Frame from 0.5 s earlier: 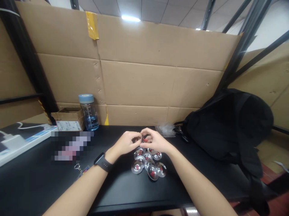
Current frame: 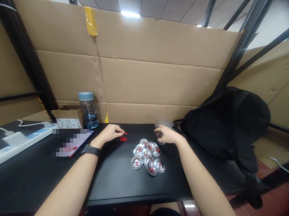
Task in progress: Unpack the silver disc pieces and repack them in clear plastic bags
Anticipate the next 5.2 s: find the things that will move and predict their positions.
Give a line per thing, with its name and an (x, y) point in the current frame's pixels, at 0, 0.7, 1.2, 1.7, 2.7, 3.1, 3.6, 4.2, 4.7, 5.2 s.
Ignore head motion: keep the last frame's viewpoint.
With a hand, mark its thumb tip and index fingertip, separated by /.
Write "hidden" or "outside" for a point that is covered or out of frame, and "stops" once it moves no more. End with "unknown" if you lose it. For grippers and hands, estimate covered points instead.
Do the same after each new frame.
silver disc: (158, 134) (161, 140) hidden hidden hidden hidden hidden hidden hidden hidden
silver disc: (151, 147) (151, 147) (152, 144) (149, 140) (144, 132) (149, 131) (161, 138) hidden hidden hidden
silver disc: hidden hidden hidden hidden hidden (153, 147) (153, 147) (152, 146) (143, 135) (141, 134)
small red pin: (151, 148) (151, 148) (151, 145) (148, 140) (143, 133) (136, 131) (125, 138) hidden hidden hidden
left hand: (124, 134)/(125, 134) (125, 139)/(127, 137) (132, 134)/(133, 134) (140, 139)/(142, 140) (142, 133)/(141, 135) (133, 132)/(133, 133) (124, 138)/(123, 138) (127, 135)/(126, 137) (141, 136)/(142, 136) (142, 137)/(142, 136)
right hand: (160, 140)/(154, 131) (161, 144)/(157, 136) (152, 147)/(152, 143) (149, 139)/(151, 139) (141, 140)/(146, 135) (146, 137)/(150, 132) (162, 146)/(159, 138) (147, 145)/(148, 144) (143, 134)/(144, 135) (141, 135)/(143, 135)

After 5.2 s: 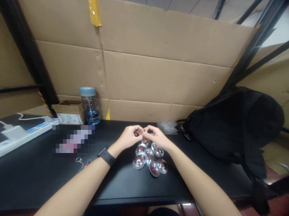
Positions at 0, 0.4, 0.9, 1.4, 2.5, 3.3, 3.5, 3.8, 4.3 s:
silver disc: (144, 133) (151, 129) (163, 137) (161, 137) hidden hidden hidden hidden hidden
silver disc: (146, 142) (146, 142) (146, 142) (146, 142) (146, 142) (144, 136) (144, 135) (144, 133) (143, 132)
small red pin: (144, 132) (130, 129) (127, 136) hidden hidden hidden hidden hidden hidden
small red pin: hidden (146, 143) (146, 143) (146, 143) (146, 142) (145, 135) (145, 134) (144, 134) (142, 132)
left hand: (145, 136)/(145, 135) (128, 131)/(128, 130) (126, 136)/(127, 136) (126, 140)/(129, 138) (127, 137)/(128, 135) (144, 135)/(145, 134) (144, 135)/(145, 134) (146, 134)/(143, 135) (141, 133)/(143, 133)
right hand: (144, 134)/(146, 134) (149, 135)/(151, 130) (164, 143)/(160, 136) (159, 142)/(156, 136) (148, 142)/(145, 140) (144, 131)/(144, 131) (145, 131)/(143, 131) (145, 135)/(143, 130) (143, 138)/(144, 131)

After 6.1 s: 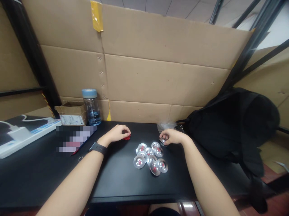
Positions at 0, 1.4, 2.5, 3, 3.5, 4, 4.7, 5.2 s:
silver disc: (158, 152) (158, 152) (147, 134) (145, 133) (155, 132) (164, 140) hidden hidden
silver disc: (155, 146) (155, 146) (155, 146) (155, 146) (155, 146) (155, 146) (156, 146) (148, 132)
small red pin: hidden hidden (149, 135) (148, 134) (127, 130) (128, 136) hidden hidden
left hand: (130, 135)/(130, 135) (130, 135)/(130, 136) (143, 136)/(145, 136) (145, 135)/(143, 137) (125, 131)/(125, 132) (126, 137)/(127, 135) (130, 135)/(131, 134) (146, 137)/(150, 135)
right hand: (165, 145)/(161, 139) (168, 148)/(162, 140) (150, 135)/(151, 134) (144, 143)/(144, 129) (155, 138)/(155, 131) (166, 148)/(163, 139) (156, 150)/(155, 144) (148, 133)/(152, 136)

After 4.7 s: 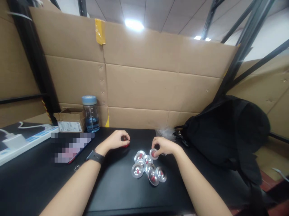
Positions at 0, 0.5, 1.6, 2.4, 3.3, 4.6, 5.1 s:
silver disc: (154, 154) (146, 139) (163, 145) (161, 148) hidden hidden hidden
silver disc: (140, 156) (140, 156) (140, 156) (140, 155) (143, 143) (155, 137) (162, 148)
small red pin: (154, 154) hidden (129, 144) hidden hidden hidden hidden
small red pin: (140, 158) (140, 158) (140, 158) hidden hidden (131, 136) (128, 143)
left hand: (129, 142)/(129, 141) (145, 144)/(148, 142) (126, 144)/(128, 144) (141, 157)/(145, 154) (144, 143)/(145, 142) (128, 138)/(131, 137) (125, 142)/(128, 142)
right hand: (155, 157)/(153, 151) (146, 140)/(150, 143) (163, 152)/(159, 144) (162, 156)/(159, 148) (141, 151)/(140, 148) (154, 143)/(153, 135) (164, 156)/(159, 146)

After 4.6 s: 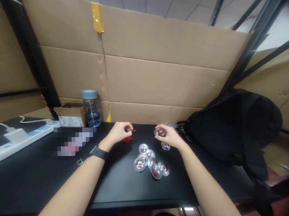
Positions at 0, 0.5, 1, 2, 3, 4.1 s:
silver disc: (157, 132) (164, 144) (165, 144) hidden hidden hidden
silver disc: (144, 149) (144, 149) (144, 147) (150, 136) (165, 144) hidden
small red pin: (133, 131) (129, 138) hidden hidden hidden hidden
small red pin: (143, 150) (143, 150) (145, 146) (149, 137) (129, 137) hidden
left hand: (130, 133)/(133, 132) (127, 136)/(130, 137) (145, 150)/(147, 151) (148, 135)/(147, 133) (128, 135)/(127, 134) (135, 133)/(137, 133)
right hand: (157, 138)/(156, 130) (166, 151)/(161, 141) (165, 150)/(161, 140) (148, 143)/(145, 133) (166, 150)/(161, 139) (151, 152)/(152, 151)

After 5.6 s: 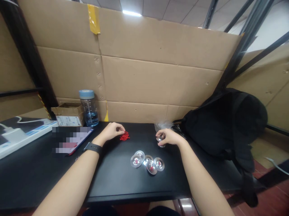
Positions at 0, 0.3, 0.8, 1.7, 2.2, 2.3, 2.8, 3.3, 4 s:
silver disc: (136, 161) (136, 161) (136, 161) (142, 140) (143, 134) (145, 131) (144, 135) (160, 135) (161, 142)
small red pin: (136, 162) (136, 162) (137, 163) (144, 138) (145, 133) (147, 131) (146, 137) (128, 128) (127, 133)
left hand: (125, 133)/(124, 133) (126, 134)/(126, 134) (134, 158)/(140, 149) (143, 138)/(143, 138) (141, 133)/(141, 131) (140, 132)/(140, 130) (142, 138)/(142, 131) (126, 129)/(127, 129) (126, 133)/(127, 133)
right hand: (159, 146)/(157, 137) (161, 148)/(157, 139) (160, 146)/(157, 140) (141, 149)/(140, 138) (143, 140)/(142, 131) (144, 138)/(144, 129) (142, 144)/(141, 131) (159, 141)/(158, 133) (163, 148)/(159, 139)

